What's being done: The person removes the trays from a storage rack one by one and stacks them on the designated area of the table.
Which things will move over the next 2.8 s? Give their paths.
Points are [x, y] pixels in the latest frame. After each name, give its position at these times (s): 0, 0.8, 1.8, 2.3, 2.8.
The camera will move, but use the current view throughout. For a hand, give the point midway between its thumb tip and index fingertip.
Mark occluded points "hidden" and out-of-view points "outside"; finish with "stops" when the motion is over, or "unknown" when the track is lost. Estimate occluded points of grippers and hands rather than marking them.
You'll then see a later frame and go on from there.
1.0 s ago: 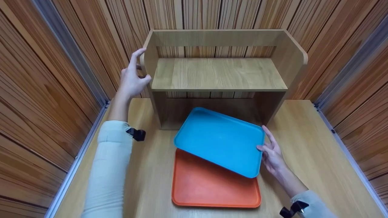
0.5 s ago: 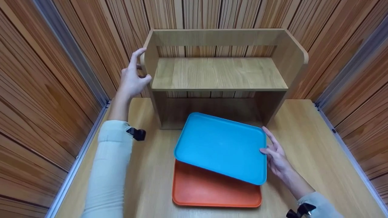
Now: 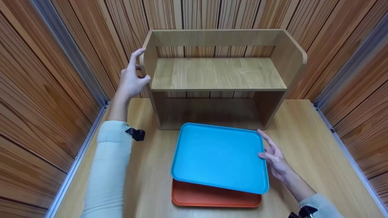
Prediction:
blue plastic tray: [221, 157] [223, 171] [217, 174] stops
right hand: [261, 143] [259, 151] [253, 155] stops

